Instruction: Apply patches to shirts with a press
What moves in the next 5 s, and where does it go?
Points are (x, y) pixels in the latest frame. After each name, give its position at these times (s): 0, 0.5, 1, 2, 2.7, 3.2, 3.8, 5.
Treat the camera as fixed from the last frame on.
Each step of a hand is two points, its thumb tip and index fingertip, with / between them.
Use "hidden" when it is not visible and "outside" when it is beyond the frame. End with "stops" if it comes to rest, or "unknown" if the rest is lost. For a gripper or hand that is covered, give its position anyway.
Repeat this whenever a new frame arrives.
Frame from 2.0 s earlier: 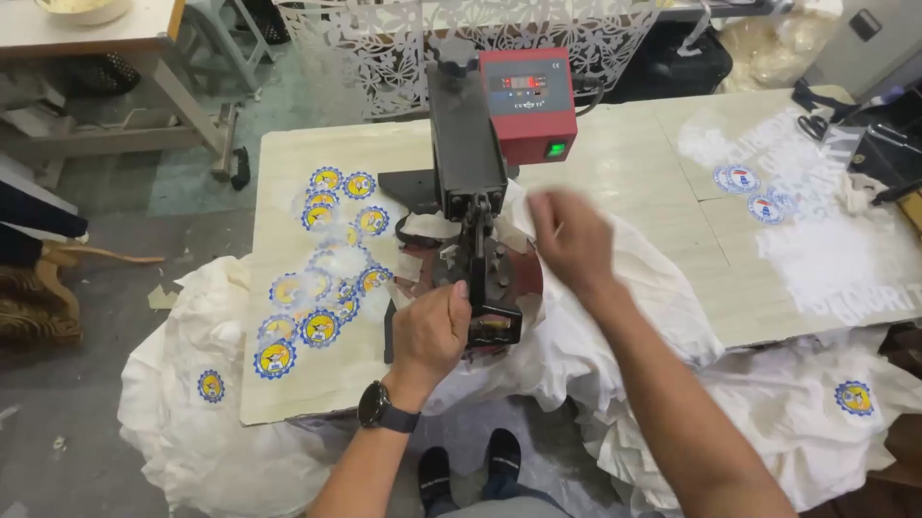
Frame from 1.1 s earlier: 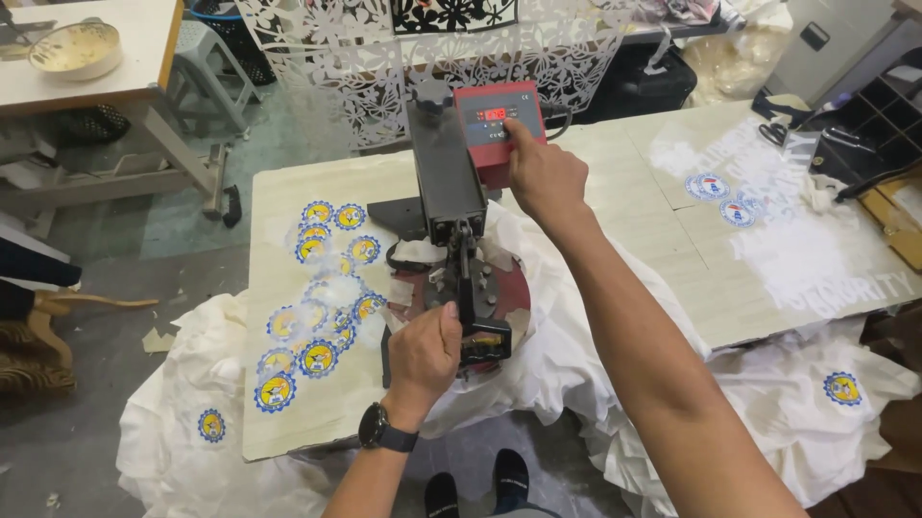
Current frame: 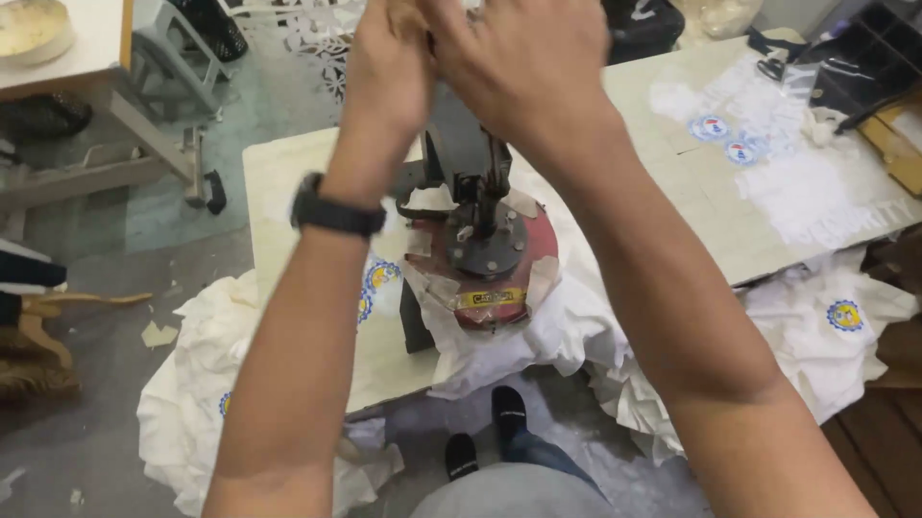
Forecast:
red and black heat press: (475, 180) (492, 194) (489, 175) (483, 138) stops
white shirt with round patch: (555, 309) (555, 309) (554, 252) outside (803, 346) (819, 344) stops
white shirt with round patch: (194, 388) (194, 388) (194, 388) (194, 388) (194, 388) (194, 388) (194, 388) (174, 436)
left hand: outside/(432, 4) (405, 199)/(404, 235) (453, 205)/(450, 216) (913, 200)/(894, 190) (777, 358)/(774, 331) (777, 353)/(776, 334) (649, 302)/(644, 306) (168, 361)/(179, 366)

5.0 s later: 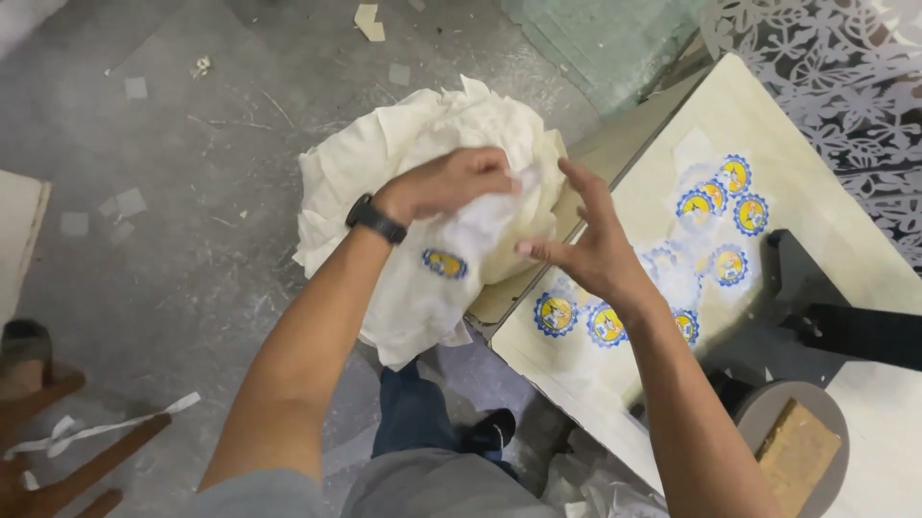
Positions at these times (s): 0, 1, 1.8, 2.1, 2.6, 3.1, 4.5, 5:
white shirt with round patch: (454, 259) outside outside outside outside outside outside outside
left hand: (514, 186)/(504, 191) outside (816, 398)/(757, 378) (849, 409)/(811, 393) (819, 403)/(777, 378) (847, 476)/(845, 451) (664, 398)/(666, 375) (889, 513)/(876, 442)
right hand: (514, 254)/(560, 170) outside outside/(831, 516) outside (868, 470)/(854, 473) (853, 484)/(852, 462) (856, 472)/(855, 457) (910, 492)/(912, 481)

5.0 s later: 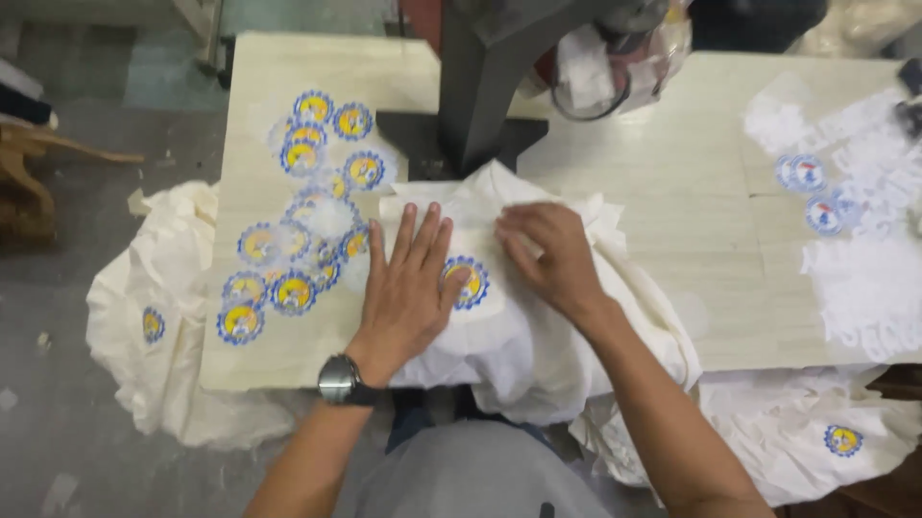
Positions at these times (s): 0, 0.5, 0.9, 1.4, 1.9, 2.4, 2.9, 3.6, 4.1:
red and black heat press: (519, 50) (535, 7) (577, 43) (500, 182) (462, 287) (493, 235) (496, 183) stops
white shirt with round patch: (526, 302) (544, 306) (606, 356) stops
left hand: (471, 270)/(450, 222) (502, 278)/(483, 238) (600, 44)/outside outside (248, 176)/(420, 200) (522, 370)/(458, 398) (490, 313)/(452, 330) (488, 309)/(447, 337) (490, 302)/(454, 332)
right hand: (504, 234)/(498, 226) outside outside outside (685, 277)/(583, 292) (487, 354)/(505, 426) (507, 298)/(507, 333) (618, 78)/(599, 52) (503, 291)/(500, 317)

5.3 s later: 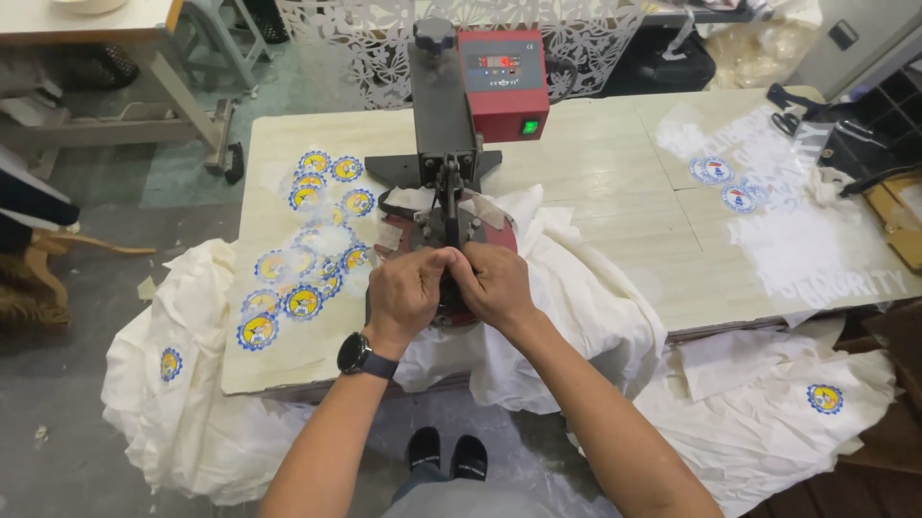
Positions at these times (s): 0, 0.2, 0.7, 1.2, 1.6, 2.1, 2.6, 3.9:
left hand: (444, 249)/(439, 283) (453, 256)/(432, 284) (448, 258)/(425, 285) (449, 250)/(427, 285) (453, 251)/(430, 288) (447, 247)/(429, 287) (438, 251)/(422, 296) (450, 277)/(433, 272)
right hand: (450, 252)/(473, 280) (460, 244)/(473, 279) (455, 245)/(468, 279) (452, 251)/(470, 280) (454, 258)/(474, 285) (453, 257)/(475, 284) (510, 103)/(515, 96) (460, 260)/(458, 264)

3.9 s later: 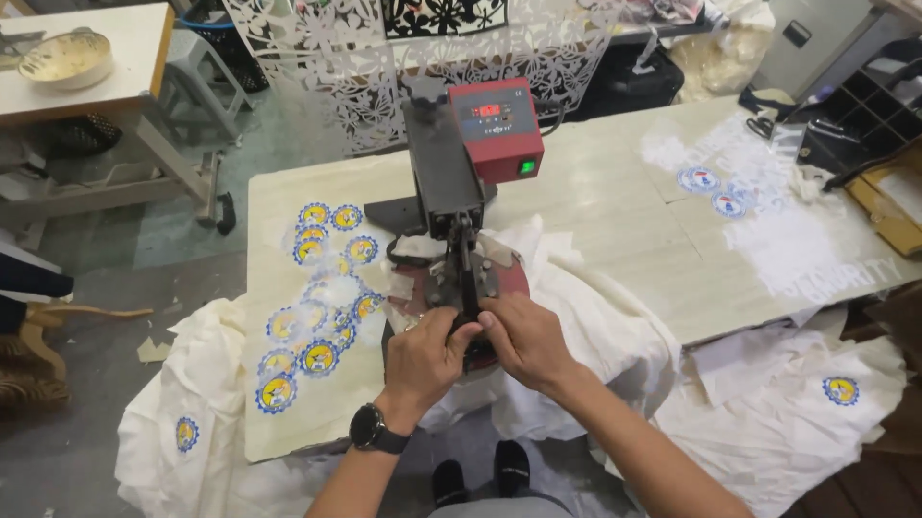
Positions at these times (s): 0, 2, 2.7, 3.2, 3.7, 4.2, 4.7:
red and black heat press: (458, 219) hidden (467, 173) stops
white shirt with round patch: (583, 328) (561, 259) (726, 325) (860, 386) (799, 390) (744, 408) (744, 408)
left hand: (477, 330)/(457, 324) (472, 227)/(461, 237) (664, 302)/(650, 285) (538, 447)/(534, 456) outside (581, 383)/(575, 385) (135, 443)/(147, 445)

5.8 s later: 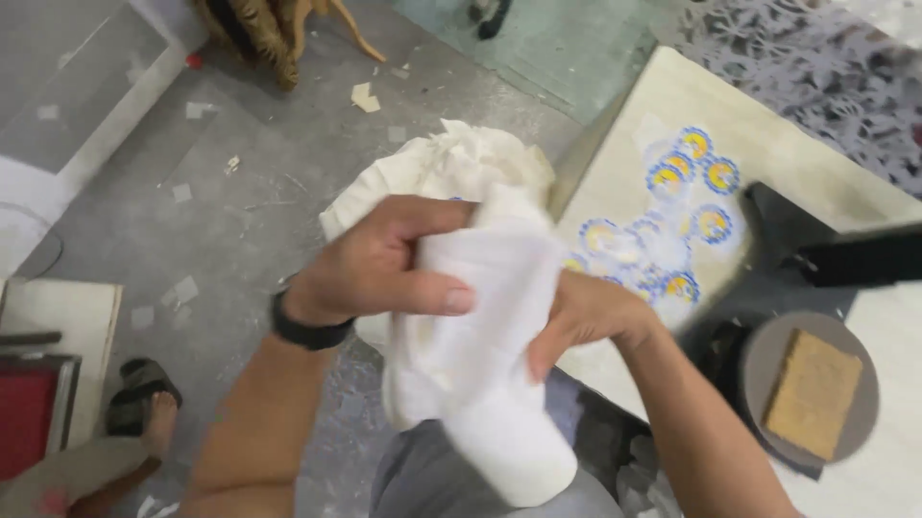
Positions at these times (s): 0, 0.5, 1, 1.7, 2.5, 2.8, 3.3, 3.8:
white shirt with round patch: (475, 338) (641, 471) (744, 466) (897, 444) (812, 416) (801, 411) (800, 410) (818, 412)
left hand: (479, 310)/(479, 275) (697, 453)/(672, 445) (735, 467)/(708, 451) outside/(875, 351) (895, 376)/(878, 364) (886, 400)/(872, 377) (869, 392)/(852, 381) (823, 360)/(832, 345)
right hand: (512, 374)/(494, 327) outside/(721, 503) outside outside (895, 366)/(883, 352) (887, 369)/(877, 348) (865, 367)/(863, 346) (872, 391)/(879, 366)

